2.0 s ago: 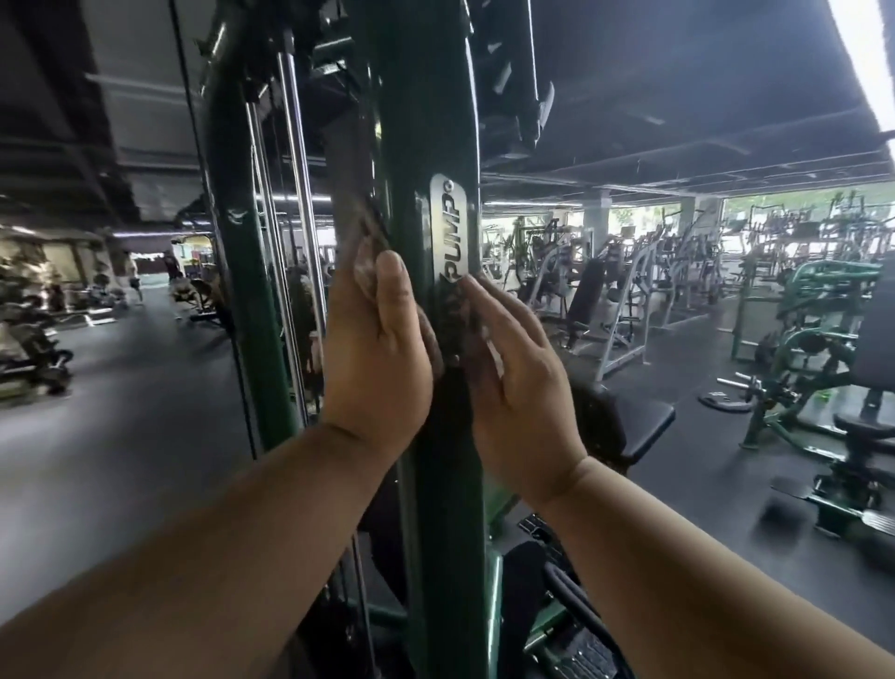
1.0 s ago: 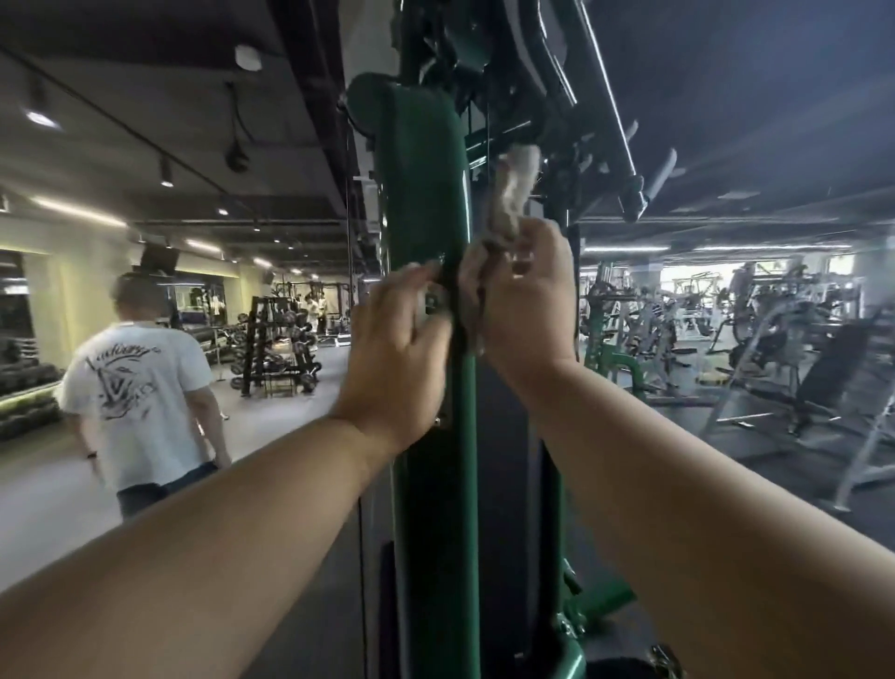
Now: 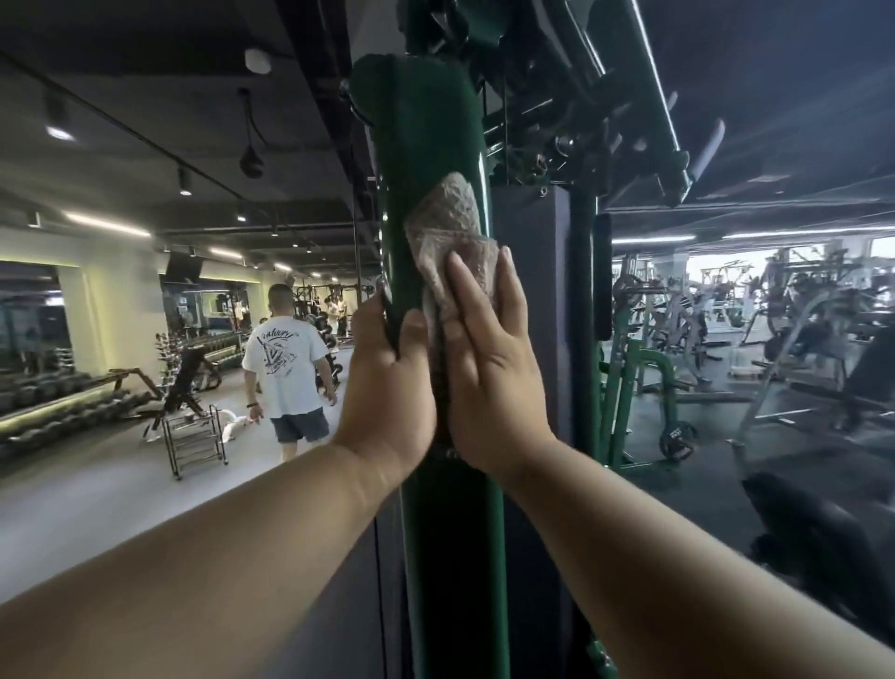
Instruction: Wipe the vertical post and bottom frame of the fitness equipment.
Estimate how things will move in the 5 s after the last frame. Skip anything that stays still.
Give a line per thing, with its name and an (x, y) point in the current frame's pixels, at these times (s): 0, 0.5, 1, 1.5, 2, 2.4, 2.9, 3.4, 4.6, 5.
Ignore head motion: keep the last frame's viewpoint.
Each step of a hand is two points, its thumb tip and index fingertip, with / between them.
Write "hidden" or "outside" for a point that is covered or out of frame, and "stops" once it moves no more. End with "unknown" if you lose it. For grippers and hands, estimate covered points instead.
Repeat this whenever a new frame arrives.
brown cleaning cloth: (449, 241) (467, 256) (472, 145) (478, 350) (511, 527) (504, 491) (507, 507) outside outside outside
left hand: (412, 306)/(411, 293) (418, 311)/(414, 297) (413, 318)/(418, 303) (413, 328)/(418, 308) (428, 457)/(428, 412) (432, 514)/(440, 498) (439, 581)/(445, 561) (436, 675)/(455, 639) outside outside/(429, 660)
right hand: (452, 314)/(450, 253) (463, 342)/(465, 274) (461, 234)/(465, 170) (493, 407)/(476, 356) (477, 562)/(468, 527) (481, 511)/(477, 490) (467, 537)/(483, 509) outside outside/(514, 619) outside/(508, 624)

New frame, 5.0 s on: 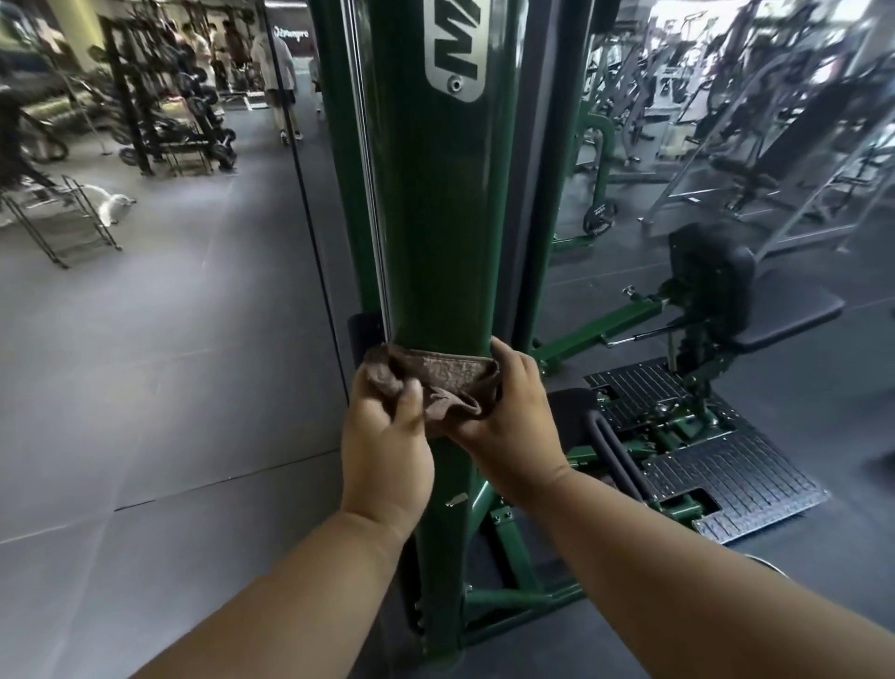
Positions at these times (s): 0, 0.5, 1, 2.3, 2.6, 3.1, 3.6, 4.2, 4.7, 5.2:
brown cleaning cloth: (438, 381) (426, 414) (426, 498) (489, 477) (476, 445) (472, 406) (488, 436) (492, 393) (493, 407) (497, 383)
left hand: (411, 381)/(410, 360) (450, 417)/(429, 391) (450, 505)/(435, 482) (415, 490)/(423, 488) (453, 442)/(430, 421) (451, 453)/(423, 420) (451, 454)/(427, 417) (447, 454)/(424, 416) (446, 458)/(420, 416) (459, 445)/(430, 397)
right hand: (429, 409)/(486, 329) (450, 435)/(490, 371) (487, 486)/(491, 439) (506, 457)/(496, 456) (485, 414)/(467, 406) (496, 374)/(471, 359) (485, 349)/(436, 371) (468, 315)/(435, 335) (484, 315)/(444, 342) (492, 301)/(439, 330)

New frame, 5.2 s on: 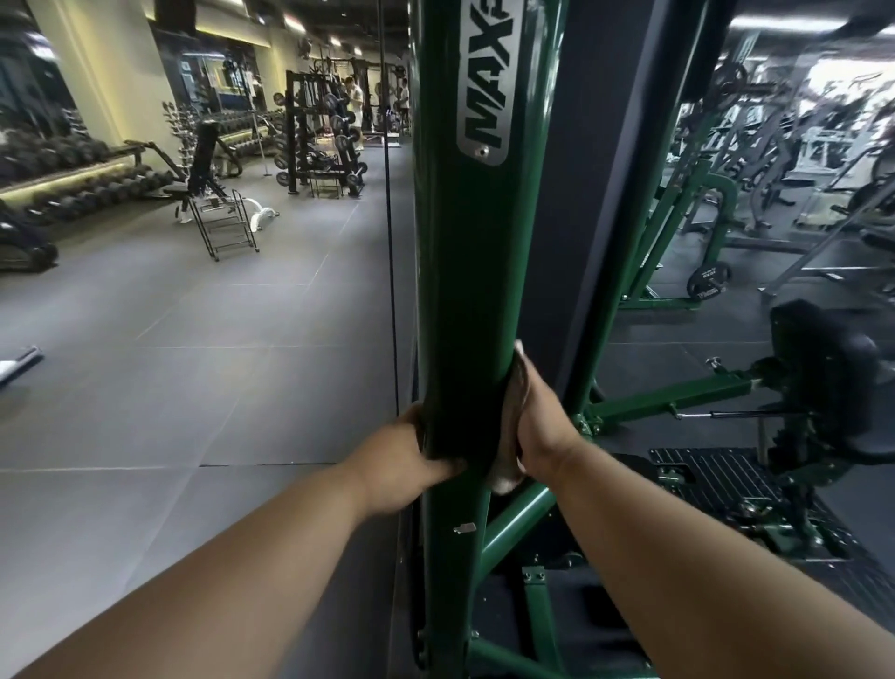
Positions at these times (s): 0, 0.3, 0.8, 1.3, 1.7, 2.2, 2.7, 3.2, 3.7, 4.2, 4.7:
brown cleaning cloth: (510, 417) (530, 275) (453, 393) (464, 467) (485, 499) (480, 513) (475, 552) (468, 559) (472, 565) (470, 552) (477, 560)
left hand: (465, 469)/(451, 418) (467, 469)/(453, 425) (436, 443)/(439, 443) (402, 484)/(414, 485) (417, 500)/(433, 497) (423, 500)/(441, 501) (444, 539)/(440, 503) (449, 539)/(443, 500) (451, 538)/(443, 501) (451, 546)/(431, 518) (462, 595)/(455, 600)
right hand: (518, 339)/(466, 358) (536, 202)/(491, 215) (448, 441)/(437, 397) (454, 507)/(458, 474) (447, 520)/(492, 465) (447, 527)/(481, 481) (448, 569)/(462, 525) (442, 565)/(460, 532) (448, 575)/(464, 547) (445, 562)/(457, 536) (490, 567)/(481, 578)

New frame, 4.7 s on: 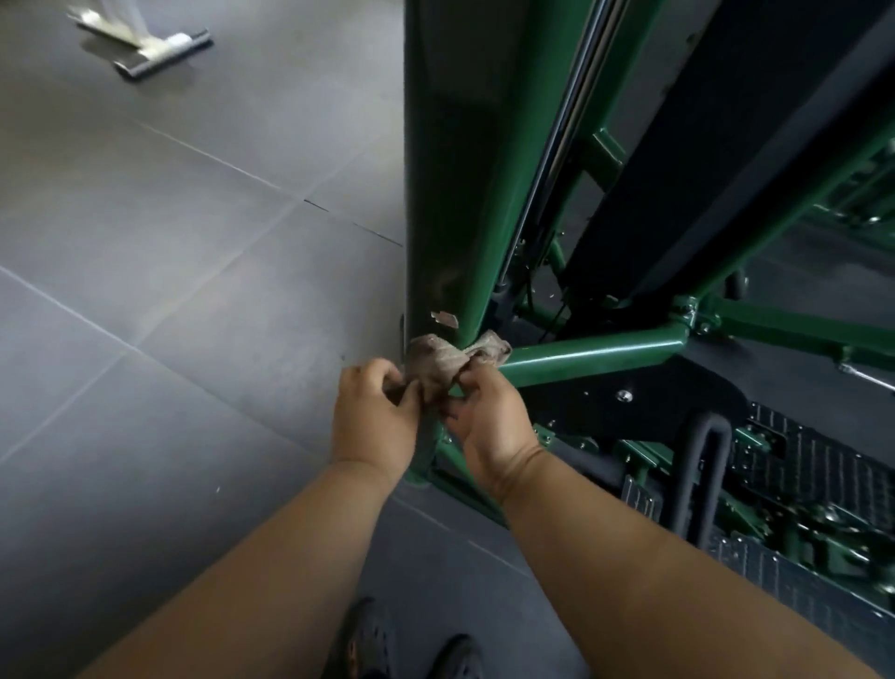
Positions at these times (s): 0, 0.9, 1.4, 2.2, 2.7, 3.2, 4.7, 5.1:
brown cleaning cloth: (447, 361) (438, 369) (433, 385) (427, 418) (436, 378) (464, 333) (470, 377) (452, 376)
left hand: (416, 386)/(405, 384) (411, 318)/(417, 313) (406, 358)/(406, 335) (411, 399)/(412, 379) (437, 385)/(411, 370) (474, 374)/(481, 347) (446, 411)/(454, 390) (462, 418)/(449, 407)
right hand: (458, 375)/(435, 376) (488, 347)/(473, 338) (479, 347)/(478, 371) (467, 375)/(462, 357) (463, 412)/(466, 381) (484, 428)/(491, 398) (494, 424)/(480, 414) (491, 428)/(477, 421)

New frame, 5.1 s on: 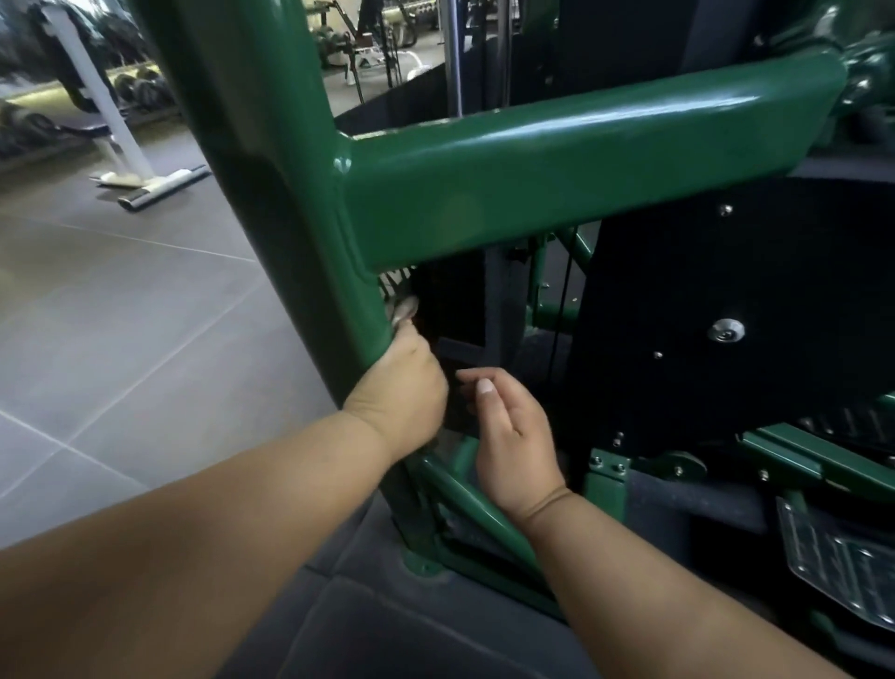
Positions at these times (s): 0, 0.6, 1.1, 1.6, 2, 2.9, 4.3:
brown cleaning cloth: (404, 312) (438, 373) (325, 326) (361, 410) (340, 322) (366, 447) hidden
left hand: (437, 387)/(415, 378) (417, 443)/(419, 421) (376, 373)/(361, 322) (328, 386)/(332, 369) (294, 296)/(286, 273) (388, 448)/(342, 439) (390, 484)/(373, 462)
right hand: (486, 380)/(458, 376) (469, 415)/(445, 409) (446, 381)/(415, 372) (409, 377)/(392, 368) (406, 374)/(392, 358) (432, 414)/(431, 377) (438, 462)/(432, 437)

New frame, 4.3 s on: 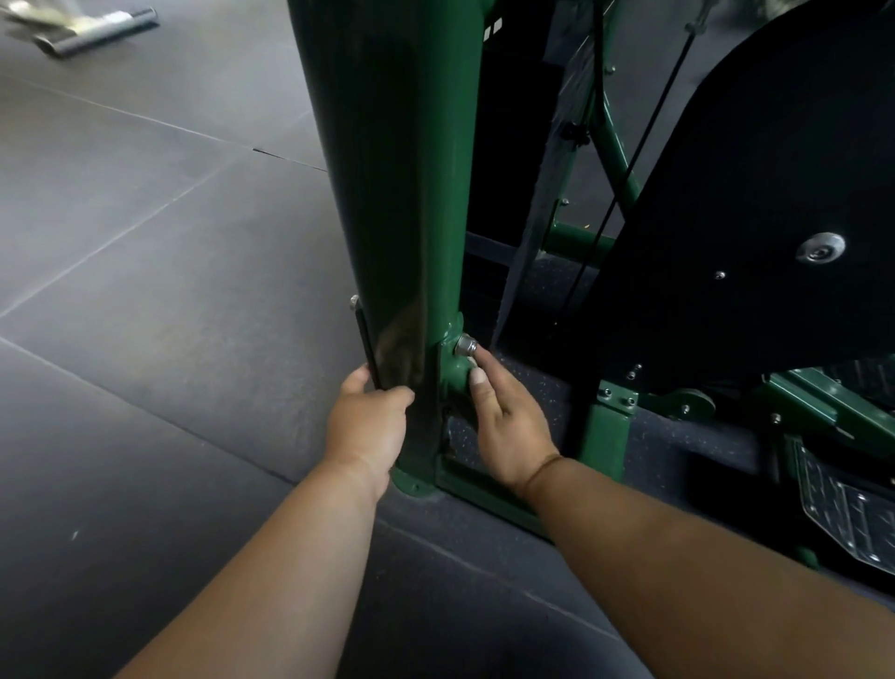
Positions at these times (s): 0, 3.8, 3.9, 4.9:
brown cleaning cloth: hidden (424, 443) (424, 450) (445, 448)
left hand: (402, 392)/(382, 365) (418, 382)/(399, 346) (419, 380)/(399, 343) (420, 391)/(403, 347)
right hand: (475, 366)/(466, 337) (434, 464)/(432, 434) (444, 443)/(446, 432) (436, 412)/(418, 422)

